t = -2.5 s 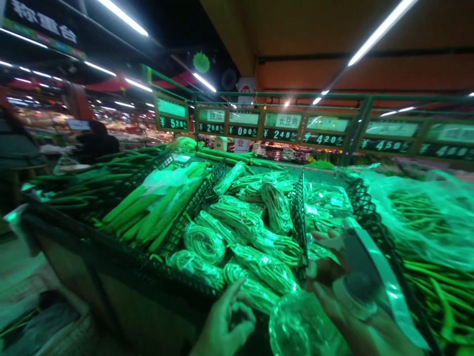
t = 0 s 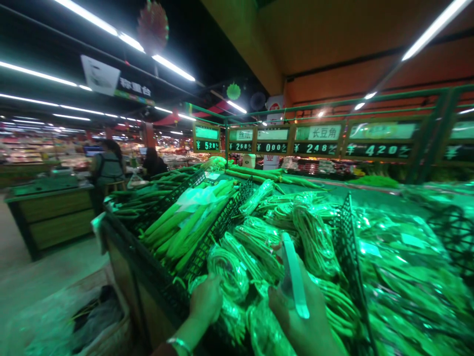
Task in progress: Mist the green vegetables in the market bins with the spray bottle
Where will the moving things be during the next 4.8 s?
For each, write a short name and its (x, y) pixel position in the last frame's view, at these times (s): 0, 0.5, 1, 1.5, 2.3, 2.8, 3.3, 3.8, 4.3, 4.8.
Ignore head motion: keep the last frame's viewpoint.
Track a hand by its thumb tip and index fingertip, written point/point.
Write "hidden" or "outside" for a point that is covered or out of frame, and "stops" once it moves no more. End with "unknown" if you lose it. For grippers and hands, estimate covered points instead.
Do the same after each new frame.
clear plastic spray bottle: (280, 305) (279, 309) (279, 312) (282, 320) (292, 326) (300, 309) (302, 304) stops
right hand: (274, 281)/(278, 245) (271, 282)/(275, 244) (272, 291)/(274, 248) (277, 297)/(278, 250) (285, 300)/(287, 253) (290, 286)/(291, 250) (291, 279)/(293, 244) (294, 277)/(293, 249) (293, 275)/(294, 251) (291, 276)/(292, 252)

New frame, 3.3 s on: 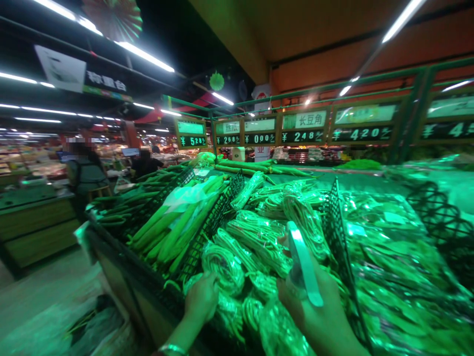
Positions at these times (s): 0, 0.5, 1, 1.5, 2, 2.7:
clear plastic spray bottle: (291, 295) (291, 292) (291, 293) (290, 293) (288, 294) (277, 306)
right hand: (280, 271)/(281, 236) (283, 269)/(282, 240) (282, 268)/(282, 243) (279, 269)/(280, 244) (278, 270)/(278, 244) (264, 285)/(268, 252)

